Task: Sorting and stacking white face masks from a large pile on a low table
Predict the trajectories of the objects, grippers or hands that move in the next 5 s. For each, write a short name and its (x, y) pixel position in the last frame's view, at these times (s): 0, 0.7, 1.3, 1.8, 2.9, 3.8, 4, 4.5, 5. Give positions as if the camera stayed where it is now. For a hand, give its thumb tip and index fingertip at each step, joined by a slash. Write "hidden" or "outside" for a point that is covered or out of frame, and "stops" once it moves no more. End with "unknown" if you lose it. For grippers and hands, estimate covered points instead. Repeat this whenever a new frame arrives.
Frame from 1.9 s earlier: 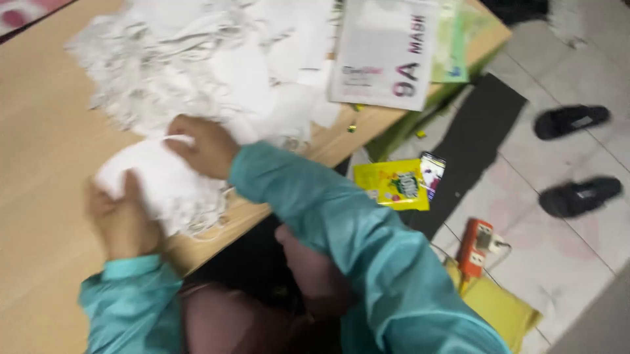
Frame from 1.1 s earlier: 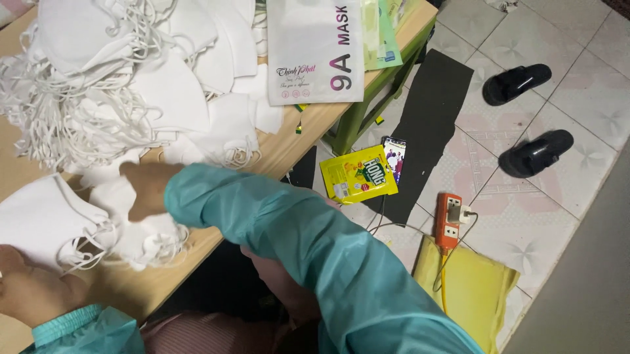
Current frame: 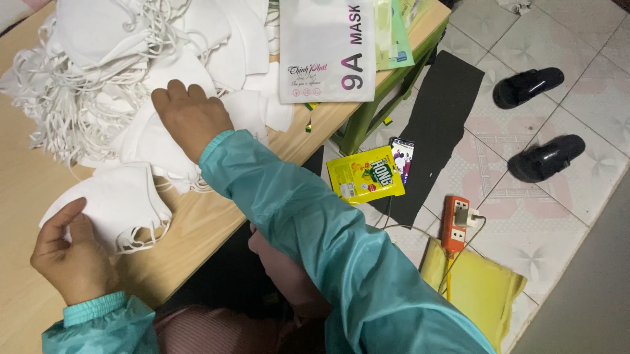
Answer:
stack of white face masks: (113, 205) (93, 223) (103, 208) (97, 213) (95, 213) (104, 209) (100, 211) (100, 213) (117, 221)
white face mask: (159, 143) (103, 162) (105, 205) (101, 209) hidden hidden hidden hidden hidden
white face mask: hidden hidden (142, 150) (150, 145) (96, 208) hidden hidden hidden hidden
white face mask: hidden hidden hidden hidden (166, 148) (103, 204) (99, 206) (99, 209) hidden
white face mask: hidden hidden hidden hidden hidden hidden (158, 145) (134, 142) (105, 207)
left hand: (82, 222)/(82, 206) (20, 218)/(61, 207) (62, 217)/(54, 219) (61, 221)/(63, 206) (60, 225)/(37, 207) (52, 213)/(53, 213) (46, 216)/(49, 216) (60, 227)/(29, 208) (71, 209)/(67, 210)
right hand: (181, 117)/(171, 103) (124, 117)/(120, 103) (137, 134)/(128, 117) (162, 106)/(165, 107) (188, 122)/(182, 112) (135, 146)/(132, 127) (177, 134)/(164, 108) (144, 99)/(139, 93) (121, 162)/(120, 157)

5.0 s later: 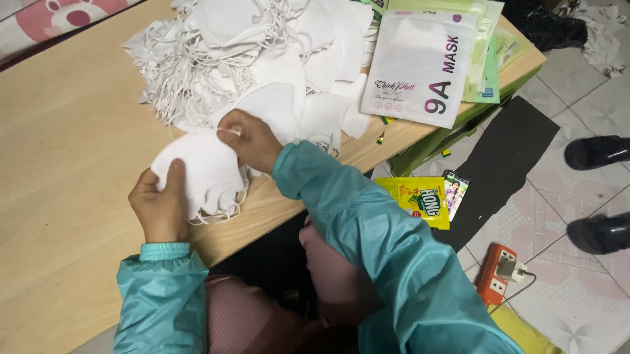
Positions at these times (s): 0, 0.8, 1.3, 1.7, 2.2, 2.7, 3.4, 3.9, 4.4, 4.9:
white face mask: (268, 108) (226, 108) (200, 167) (199, 169) hidden hidden hidden hidden hidden hidden
white face mask: hidden hidden hidden (248, 124) (230, 142) (201, 165) hidden hidden hidden hidden
white face mask: hidden hidden hidden hidden hidden (243, 126) (210, 131) (202, 161) (198, 163) hidden
white face mask: hidden hidden hidden hidden hidden hidden hidden (248, 128) (249, 98) (206, 156)
left hand: (175, 162)/(170, 162) (170, 165)/(164, 166) (181, 162)/(163, 156) (186, 168)/(127, 142) (169, 162)/(173, 156) (165, 165)/(161, 159) (140, 155)/(166, 156) (167, 166)/(166, 165) (159, 167)/(158, 169) (144, 161)/(159, 159)
right hand: (221, 132)/(220, 128) (263, 88)/(263, 82) (222, 140)/(223, 133) (272, 124)/(269, 103) (241, 119)/(243, 110) (251, 113)/(247, 88) (233, 106)/(230, 98) (252, 101)/(249, 74) (269, 75)/(272, 72) (224, 123)/(225, 118)

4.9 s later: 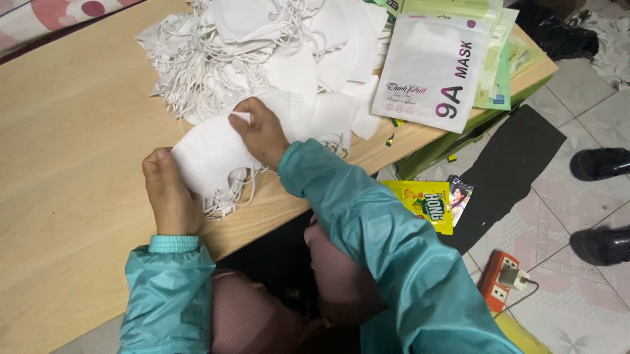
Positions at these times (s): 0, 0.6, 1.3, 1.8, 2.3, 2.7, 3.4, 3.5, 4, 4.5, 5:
stack of white face masks: (212, 182) (214, 164) (214, 175) (205, 171) (206, 172) (208, 171) (209, 181) (215, 180) (215, 179) (210, 176) (218, 185)
white face mask: hidden (260, 122) (214, 161) (203, 163) (205, 164) (205, 164) hidden hidden hidden hidden hidden
white face mask: hidden hidden hidden hidden (255, 127) (253, 125) (232, 148) (224, 165) (215, 173) (208, 168) hidden
white face mask: hidden hidden hidden hidden hidden hidden hidden hidden (254, 127) (239, 131) (216, 171)
left hand: (154, 155)/(168, 153) (179, 168)/(186, 155) (185, 158)/(187, 156) (174, 170)/(147, 145) (175, 165)/(177, 154) (177, 166)/(179, 155) (178, 157)/(181, 155) (182, 155)/(189, 155) (184, 166)/(183, 167) (173, 164)/(175, 160) (177, 163)/(188, 156)
right hand: (233, 119)/(234, 115) (275, 104)/(278, 91) (235, 132)/(234, 129) (257, 121)/(251, 103) (268, 119)/(262, 106) (269, 120)/(263, 107) (243, 125)/(244, 119) (230, 137)/(232, 131) (276, 134)/(273, 109) (246, 121)/(248, 112) (223, 152)/(223, 149)

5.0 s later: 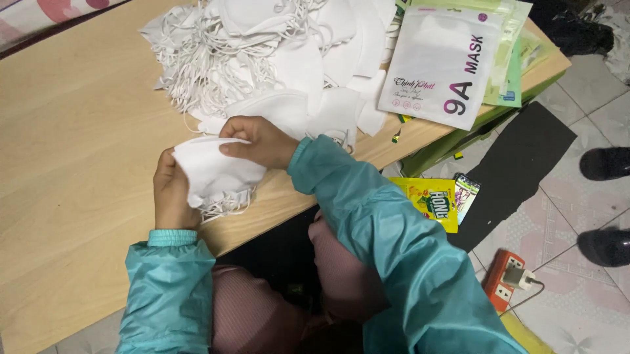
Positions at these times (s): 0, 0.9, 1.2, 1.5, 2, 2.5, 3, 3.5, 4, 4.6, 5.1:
stack of white face masks: (219, 179) (220, 171) (216, 170) (210, 171) (219, 170) (217, 173) (211, 172) (219, 177) (206, 174) (209, 166) (213, 167)
white face mask: hidden (262, 117) (258, 118) (236, 121) (219, 162) (215, 165) hidden hidden hidden hidden hidden
white face mask: hidden hidden hidden hidden hidden (264, 119) (243, 109) (215, 149) (190, 161) hidden hidden
white face mask: hidden hidden hidden hidden hidden hidden hidden hidden (217, 103) (204, 156) (206, 157)
white face mask: hidden hidden hidden hidden hidden hidden hidden hidden hidden (254, 116) (239, 98)
left hand: (176, 156)/(188, 149) (189, 164)/(201, 151) (184, 163)/(195, 148) (174, 162)/(183, 147) (169, 144)/(186, 155) (190, 158)/(186, 154) (172, 153)/(174, 148) (178, 151)/(187, 148) (158, 150)/(168, 146) (188, 153)/(131, 125) (185, 154)/(189, 150)
right hand: (223, 146)/(223, 143) (288, 111)/(289, 105) (278, 93)/(280, 92) (259, 90)/(264, 90) (234, 135)/(237, 130) (291, 105)/(292, 89) (273, 77)/(270, 73) (240, 114)/(239, 107) (258, 91)/(257, 85) (267, 105)/(269, 89) (265, 84)/(263, 78)

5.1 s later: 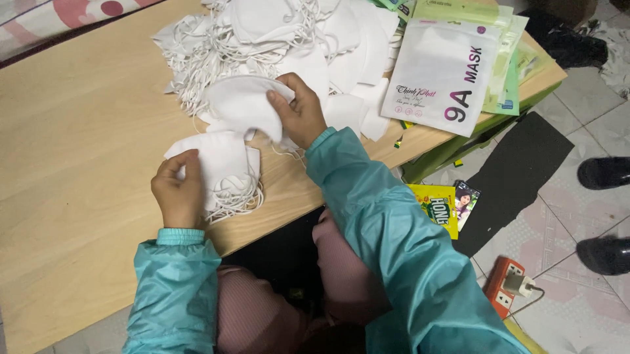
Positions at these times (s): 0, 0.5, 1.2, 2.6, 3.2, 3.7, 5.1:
stack of white face masks: (219, 170) (220, 179) (261, 169) (286, 134) (305, 130) stops
white face mask: (246, 103) (207, 150) (201, 146) (218, 157) (213, 156) stops
white face mask: hidden hidden hidden hidden hidden (266, 126) (278, 112)
left hand: (192, 156)/(196, 153) (184, 155)/(179, 148) (185, 158)/(186, 151) (198, 165)/(197, 144) (194, 149)/(195, 150) stops
right hand: (271, 91)/(270, 85) (238, 134)/(244, 123) (241, 163)/(257, 119) (296, 122)/(296, 97) (287, 95)/(286, 83) (282, 125)/(278, 107) (290, 83)/(290, 81)

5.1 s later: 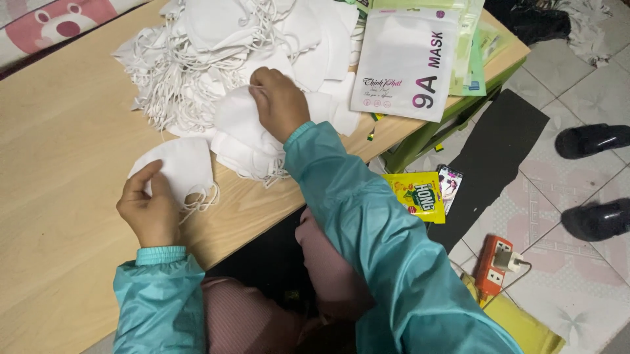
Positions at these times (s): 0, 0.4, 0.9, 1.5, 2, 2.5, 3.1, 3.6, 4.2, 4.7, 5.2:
white face mask: (244, 118) (200, 166) (217, 187) (201, 180) (197, 170) (198, 172) (195, 176) hidden hidden hidden hidden
white face mask: hidden hidden hidden hidden (252, 134) (251, 136) (225, 118) (204, 167) (192, 168) (195, 174) (197, 175)
left hand: (158, 176)/(159, 163) (168, 166)/(166, 161) (160, 171)/(163, 167) (178, 175)/(176, 169) (167, 180)/(156, 160) (169, 181)/(175, 169) (163, 180)/(167, 169) (157, 170)/(157, 167) (130, 170)/(162, 170) (165, 176)/(162, 171) (168, 177)/(164, 170)
right hand: (251, 87)/(253, 85) (207, 137)/(208, 130) (231, 178)/(222, 147) (217, 154)/(216, 151) (267, 124)/(271, 101) (270, 106)/(266, 97) (265, 89)/(260, 83) (226, 125)/(224, 121) (220, 125)/(213, 126) (253, 137)/(252, 111) (264, 134)/(253, 124)

